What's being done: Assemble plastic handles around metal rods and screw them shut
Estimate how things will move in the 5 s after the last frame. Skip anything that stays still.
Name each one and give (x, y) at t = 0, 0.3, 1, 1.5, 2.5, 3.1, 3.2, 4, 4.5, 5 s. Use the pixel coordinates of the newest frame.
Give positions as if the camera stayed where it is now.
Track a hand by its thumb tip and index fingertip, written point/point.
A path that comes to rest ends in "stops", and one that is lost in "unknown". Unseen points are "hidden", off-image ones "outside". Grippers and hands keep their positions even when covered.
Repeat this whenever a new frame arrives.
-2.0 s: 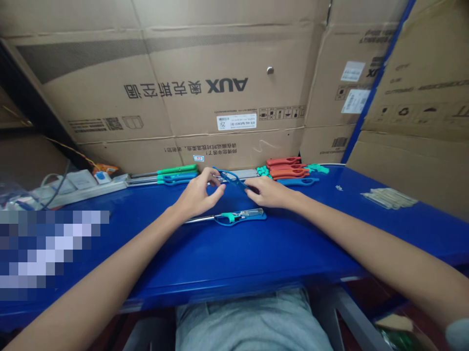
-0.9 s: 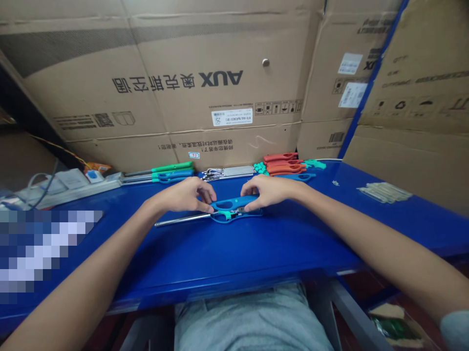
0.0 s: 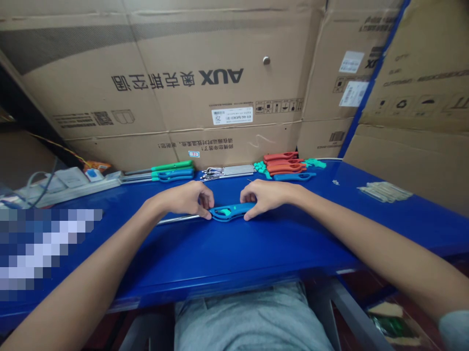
blue lighter body with metal rod: (218, 216) (218, 217) (218, 216) (222, 211) (221, 207) (222, 208) (222, 208) (223, 200) (224, 191) (225, 190)
blue plastic handle cover: (234, 210) (235, 210) (234, 211) (237, 206) (237, 203) (238, 203) (238, 204) (238, 196) (237, 193) (237, 192)
left hand: (211, 220)/(211, 212) (210, 220)/(210, 213) (210, 221)/(210, 214) (216, 213)/(213, 208) (213, 205)/(213, 206) (213, 206)/(212, 209) (213, 206)/(212, 209) (219, 201)/(220, 201) (215, 190)/(222, 191) (212, 190)/(222, 190)
right hand: (247, 222)/(247, 210) (247, 222)/(246, 211) (246, 222)/(245, 211) (249, 216)/(248, 207) (250, 207)/(248, 202) (249, 208)/(248, 204) (250, 208)/(248, 203) (250, 202)/(245, 192) (239, 205)/(231, 198) (237, 203)/(236, 198)

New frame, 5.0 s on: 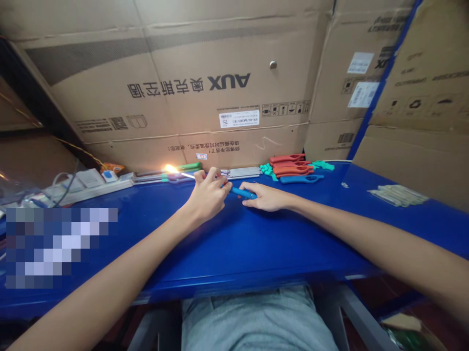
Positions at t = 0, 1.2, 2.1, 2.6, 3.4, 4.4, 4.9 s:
blue lighter body with metal rod: (232, 191) (232, 190) (244, 211) (245, 211) (240, 210) (242, 185) (242, 184)
blue plastic handle cover: (243, 193) (241, 190) (262, 208) (263, 208) (257, 210) (253, 188) (252, 187)
small green plastic collar: hidden hidden hidden (251, 188) (236, 191) (198, 166) (198, 166)
left hand: (219, 191)/(229, 191) (223, 188)/(226, 192) (238, 209)/(241, 210) (241, 209)/(242, 207) (236, 195)/(235, 197) (205, 167)/(194, 167) (206, 167)/(196, 168)
right hand: (244, 204)/(243, 199) (241, 195)/(236, 188) (274, 177)/(272, 180) (248, 185)/(248, 187) (242, 197)/(239, 200) (244, 190)/(247, 191) (244, 190)/(247, 190)

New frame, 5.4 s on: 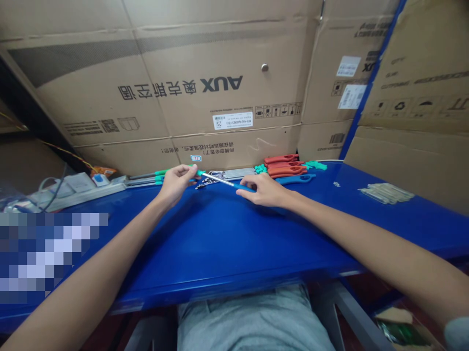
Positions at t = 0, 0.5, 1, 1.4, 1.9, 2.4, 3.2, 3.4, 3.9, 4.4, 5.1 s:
blue plastic handle cover: (246, 188) (246, 188) (247, 190) (248, 191) (248, 193) (269, 207) (270, 207) (269, 208) (249, 195) (247, 195) (267, 210)
left hand: (201, 167)/(196, 173) (202, 170)/(196, 168) (203, 176)/(197, 166) (205, 172)/(202, 176) (207, 173)/(203, 179) (208, 180)/(204, 178) (206, 178)/(205, 177) (206, 177)/(204, 179) (208, 175)/(202, 182) stops
right hand: (238, 193)/(242, 192) (238, 193)/(241, 192) (238, 193)/(244, 195) (239, 195)/(244, 194) (238, 197)/(243, 196) (239, 196)/(243, 199) (238, 197)/(242, 200) (237, 197)/(241, 200) (238, 198)/(244, 199) (235, 199)/(242, 200) (232, 194)/(243, 203)

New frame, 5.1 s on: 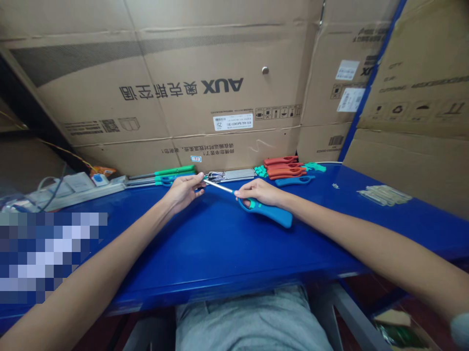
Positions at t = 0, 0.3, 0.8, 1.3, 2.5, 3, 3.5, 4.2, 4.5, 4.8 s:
blue lighter body with metal rod: (237, 196) (238, 196) (237, 195) (236, 198) (236, 200) (236, 200) (230, 188) stops
blue plastic handle cover: (267, 211) (266, 210) (265, 209) (261, 213) (260, 214) (260, 218) (251, 205) (252, 206) (250, 206) (239, 193)
small green plastic collar: (203, 179) (203, 178) (214, 179) (218, 182) (227, 192) (226, 192) (221, 180) stops
left hand: (208, 174)/(203, 180) (208, 176)/(205, 177) (217, 178)/(216, 177) (221, 183)/(223, 181) (234, 197)/(236, 193) (236, 198)/(236, 195) (230, 182)/(227, 188) (228, 174)/(235, 181) (229, 175)/(232, 181) (229, 178)/(233, 181)
right hand: (232, 195)/(243, 204) (231, 192)/(236, 201) (231, 190)/(234, 199) (229, 192)/(231, 200) (229, 193)/(232, 204) (229, 193)/(233, 204) (229, 177)/(226, 194) (220, 195)/(233, 199) (219, 195)/(231, 198) (226, 194)/(229, 201)

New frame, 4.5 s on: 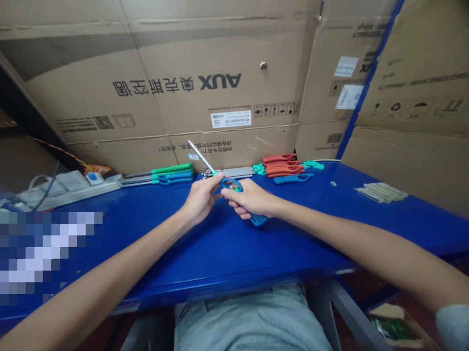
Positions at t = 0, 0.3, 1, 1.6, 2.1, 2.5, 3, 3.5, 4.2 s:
blue lighter body with metal rod: (226, 182) (226, 183) (227, 186) (227, 187) (231, 188) (230, 188) (232, 187) (229, 193) (225, 188)
blue plastic handle cover: (248, 205) (236, 191) (238, 192) (240, 193) (241, 193) (241, 192) (243, 191) (241, 196) (243, 187)
small green plastic collar: (218, 175) (218, 177) (219, 181) (219, 184) (222, 182) (222, 183) (224, 186) (222, 193) (216, 187)
left hand: (226, 174)/(230, 179) (227, 176)/(231, 179) (228, 181)/(228, 191) (229, 184)/(231, 194) (233, 188)/(231, 193) (231, 187)/(231, 181) (231, 192)/(229, 184) (231, 198)/(232, 194) (225, 191)/(223, 186)
right hand: (216, 194)/(229, 197) (224, 193)/(227, 200) (229, 195)/(234, 196) (228, 195)/(233, 201) (231, 196)/(234, 195) (229, 196)/(230, 196) (234, 191)/(233, 189) (233, 196)/(232, 197) (235, 198)/(231, 181)

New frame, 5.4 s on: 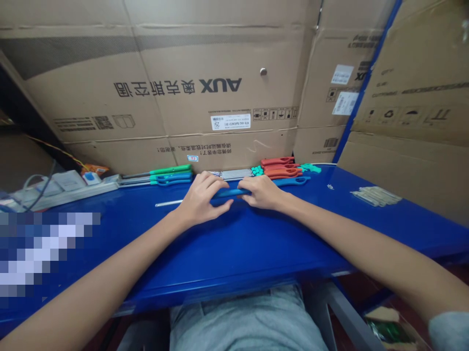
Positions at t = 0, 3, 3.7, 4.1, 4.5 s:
blue lighter body with metal rod: (215, 195) (218, 208) (222, 209) stops
blue plastic handle cover: (233, 193) (235, 207) stops
left hand: (232, 202)/(231, 192) (233, 203)/(231, 209) (238, 213)/(235, 207) (233, 218)/(234, 205) (234, 215)/(233, 207)

